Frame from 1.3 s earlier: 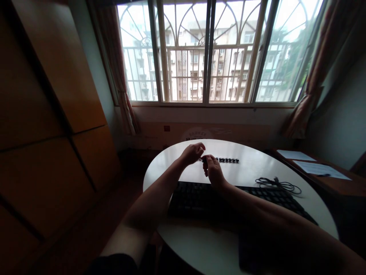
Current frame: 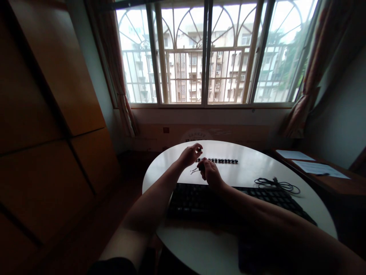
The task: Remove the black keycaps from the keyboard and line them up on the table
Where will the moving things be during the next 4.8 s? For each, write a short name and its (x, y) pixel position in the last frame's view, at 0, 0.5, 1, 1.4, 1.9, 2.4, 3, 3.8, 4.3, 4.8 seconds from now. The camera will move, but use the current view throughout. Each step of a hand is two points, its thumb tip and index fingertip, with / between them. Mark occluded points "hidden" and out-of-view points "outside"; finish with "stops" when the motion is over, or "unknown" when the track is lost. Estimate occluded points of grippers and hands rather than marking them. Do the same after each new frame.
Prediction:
black keycap: (201, 150) (200, 152) (200, 152) (203, 151) (207, 157) (205, 161) (200, 173) (199, 176) stops
left hand: (201, 153)/(202, 150) (200, 153)/(200, 150) (200, 153)/(198, 151) (204, 155)/(201, 155) (207, 158)/(206, 155) (207, 157)/(204, 161) (174, 149)/(176, 154) stops
right hand: (203, 157)/(199, 167) (198, 163)/(194, 171) (192, 171)/(188, 172) (205, 155)/(199, 153) (207, 159)/(208, 157) (205, 163)/(205, 162) (203, 174)/(198, 172) (201, 179)/(197, 176) (202, 182)/(198, 178) (203, 181)/(199, 177)

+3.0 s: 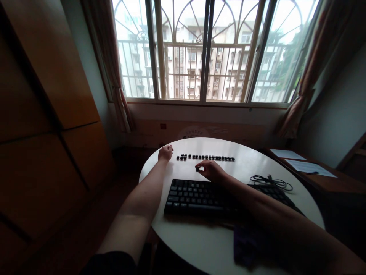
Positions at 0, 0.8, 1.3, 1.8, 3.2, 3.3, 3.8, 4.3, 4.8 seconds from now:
right hand: (200, 171)/(195, 169) (198, 176)/(194, 173) stops

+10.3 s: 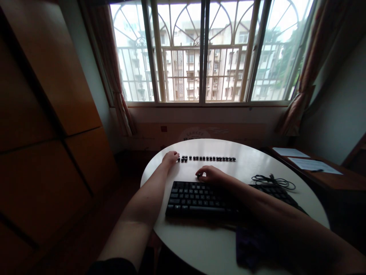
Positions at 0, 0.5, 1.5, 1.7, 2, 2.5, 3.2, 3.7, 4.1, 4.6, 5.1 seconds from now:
black keycap: (198, 177) (198, 177) (199, 177) (200, 174) (200, 172) (189, 162) (191, 161) (192, 167) (197, 172) (212, 180) (213, 189)
right hand: (201, 179)/(196, 176) (201, 179)/(196, 176) (201, 179)/(197, 176) (203, 177)/(199, 175) (201, 173)/(199, 172) (191, 163)/(190, 160) (193, 162)/(191, 158) (193, 169)/(191, 167) (199, 175)/(197, 172) (212, 189)/(205, 180) (218, 205)/(206, 186)

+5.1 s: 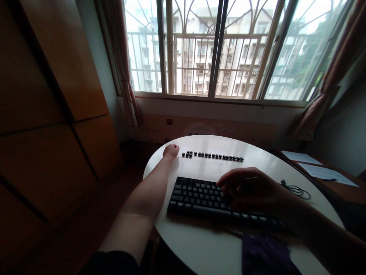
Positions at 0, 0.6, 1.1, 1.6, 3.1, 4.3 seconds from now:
wire keycap puller: (247, 180) (242, 185) hidden hidden hidden (214, 151)
black keycap: (224, 192) (220, 188) (204, 162) (196, 164) (195, 156) (195, 157)
right hand: (230, 212)/(216, 188) (223, 196)/(211, 189) (206, 165)/(203, 163) (197, 165)/(199, 163) (200, 159)/(195, 156) (210, 137)/(204, 151)

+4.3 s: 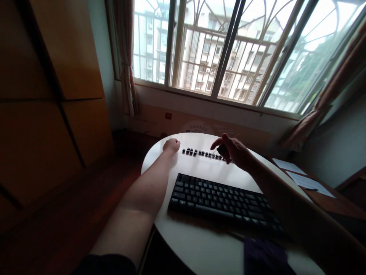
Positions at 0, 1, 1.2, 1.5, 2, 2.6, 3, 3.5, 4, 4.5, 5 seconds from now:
wire keycap puller: (221, 150) (213, 166) (211, 166) (211, 168) (214, 162) (220, 158) (221, 157) (220, 158) stops
black keycap: hidden hidden hidden hidden (206, 164) (212, 153) (214, 153) (201, 139) (198, 147) (199, 154) (197, 156)
left hand: (179, 143)/(179, 145) (177, 142)/(178, 145) (177, 142)/(178, 145) (177, 142)/(178, 145) (183, 137)/(183, 141) (212, 151)/(212, 152) (210, 154)/(214, 155) (200, 140)/(202, 141) (198, 147)/(198, 144) (199, 155)/(201, 154) (198, 157)/(199, 155)
right hand: (220, 135)/(210, 149) (204, 171)/(205, 175) (202, 175)/(203, 178) (201, 179)/(202, 180) (217, 159)/(216, 161) (220, 157)/(219, 155) (221, 157)/(219, 155) (223, 156)/(222, 156) (222, 157)/(221, 157) stops

